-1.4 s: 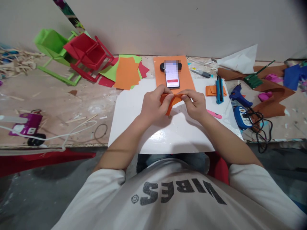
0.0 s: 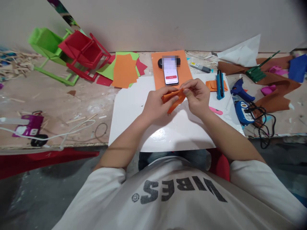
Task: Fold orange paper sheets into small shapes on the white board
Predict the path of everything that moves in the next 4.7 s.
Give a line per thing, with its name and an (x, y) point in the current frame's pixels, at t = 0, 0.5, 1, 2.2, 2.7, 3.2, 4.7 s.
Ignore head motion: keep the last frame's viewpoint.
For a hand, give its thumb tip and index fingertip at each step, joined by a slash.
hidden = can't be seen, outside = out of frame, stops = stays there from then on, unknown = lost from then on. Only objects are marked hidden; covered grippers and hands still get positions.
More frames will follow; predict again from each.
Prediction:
left hand: (179, 96)/(176, 93) (175, 94)/(172, 92) (173, 92)/(171, 93) (172, 94)/(171, 96) (170, 95)/(175, 97) (174, 104)/(183, 95) (174, 96)/(172, 100)
right hand: (183, 88)/(181, 88) (182, 88)/(175, 86) (180, 90)/(174, 88) (178, 91)/(175, 97) (178, 92)/(170, 93) (181, 93)/(171, 91) (180, 89)/(176, 92)

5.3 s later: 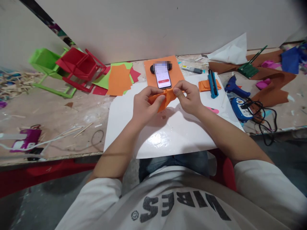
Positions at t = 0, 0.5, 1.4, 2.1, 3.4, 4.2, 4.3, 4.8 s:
folded orange paper: (165, 98) (168, 100) (169, 102) (169, 102) (171, 101) (171, 102) (170, 102) (167, 109)
left hand: (166, 94)/(161, 94) (171, 93)/(167, 96) (172, 95)/(171, 100) (173, 101)/(172, 104) (174, 98)/(164, 90) (173, 97)/(164, 91) (172, 99)/(163, 92) (171, 96)/(163, 93)
right hand: (172, 88)/(173, 94) (171, 87)/(172, 94) (170, 92)/(169, 95) (172, 90)/(172, 95) (179, 81)/(179, 76) (178, 76)/(181, 86) (179, 76)/(181, 84) (172, 84)/(176, 90)

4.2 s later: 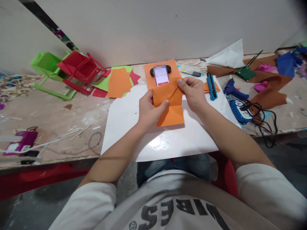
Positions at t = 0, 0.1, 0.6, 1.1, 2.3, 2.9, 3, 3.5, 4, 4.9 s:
folded orange paper: (170, 103) (170, 104) (166, 111) (164, 114) (169, 113) (168, 107) (170, 104) (170, 109) (176, 113) (167, 93)
left hand: (172, 99)/(163, 93) (171, 100)/(163, 94) (170, 97)/(162, 94) (165, 98)/(161, 99) (169, 96)/(160, 101) (161, 88)/(154, 87) (160, 88)/(155, 87) (164, 95)/(157, 99) (169, 96)/(160, 84) (159, 94)/(158, 95)
right hand: (177, 77)/(180, 88) (178, 78)/(180, 86) (171, 86)/(175, 92) (167, 91)/(171, 95) (162, 105)/(174, 109) (164, 113)/(169, 110) (165, 111)/(165, 105) (163, 114)/(165, 109) (169, 106)/(164, 106) (172, 102)/(170, 93)

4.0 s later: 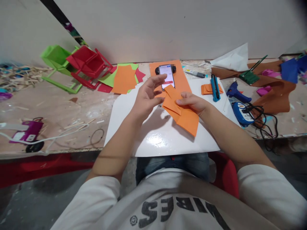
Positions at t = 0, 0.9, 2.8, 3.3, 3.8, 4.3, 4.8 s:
folded orange paper: (180, 111) (172, 92) (190, 117) (193, 118) (191, 117) (190, 116) (189, 115)
left hand: (174, 94)/(166, 82) (163, 92)/(163, 93) (170, 112)/(174, 113) (183, 132)/(185, 128) (183, 138)/(190, 129) stops
right hand: (174, 103)/(168, 104) (176, 100)/(175, 91) (192, 118)/(202, 101) unknown

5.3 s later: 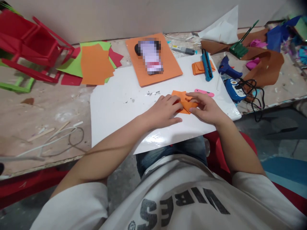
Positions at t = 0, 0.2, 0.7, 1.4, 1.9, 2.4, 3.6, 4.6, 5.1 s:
left hand: (180, 119)/(180, 111) (180, 119)/(180, 111) (180, 118)/(179, 111) (177, 115)/(182, 106) (177, 115)/(183, 106) (177, 114)/(182, 106) (187, 137)/(191, 112) (180, 107)/(179, 104) (175, 106)/(176, 90)
right hand: (187, 110)/(184, 95) (186, 111)/(185, 95) (185, 109)/(184, 101) (186, 107)/(184, 102) (187, 107)/(190, 109) (189, 106)/(186, 99) (187, 107)/(190, 100) (192, 99)/(200, 98) (186, 109)/(196, 104)

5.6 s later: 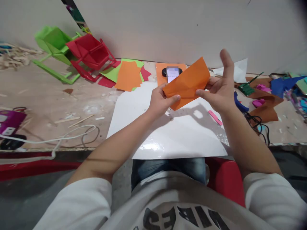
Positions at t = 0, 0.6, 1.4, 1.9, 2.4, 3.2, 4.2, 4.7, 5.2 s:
folded orange paper: (187, 84) (186, 98) (194, 124) stops
left hand: (182, 96)/(174, 88) (178, 104)/(180, 95) (192, 134)/(189, 135) (192, 130)/(191, 133) (191, 132)/(192, 134) (189, 131)/(186, 132) (188, 132)/(184, 133) (189, 132)/(188, 129) (187, 129)/(188, 129)
right hand: (190, 91)/(197, 72) (194, 98)/(191, 98) (202, 132)/(197, 132) (198, 132)/(199, 131) (199, 133)/(200, 134) (199, 131)/(200, 130) (191, 140)/(188, 143) (202, 131)/(202, 133) (199, 132)/(201, 134)

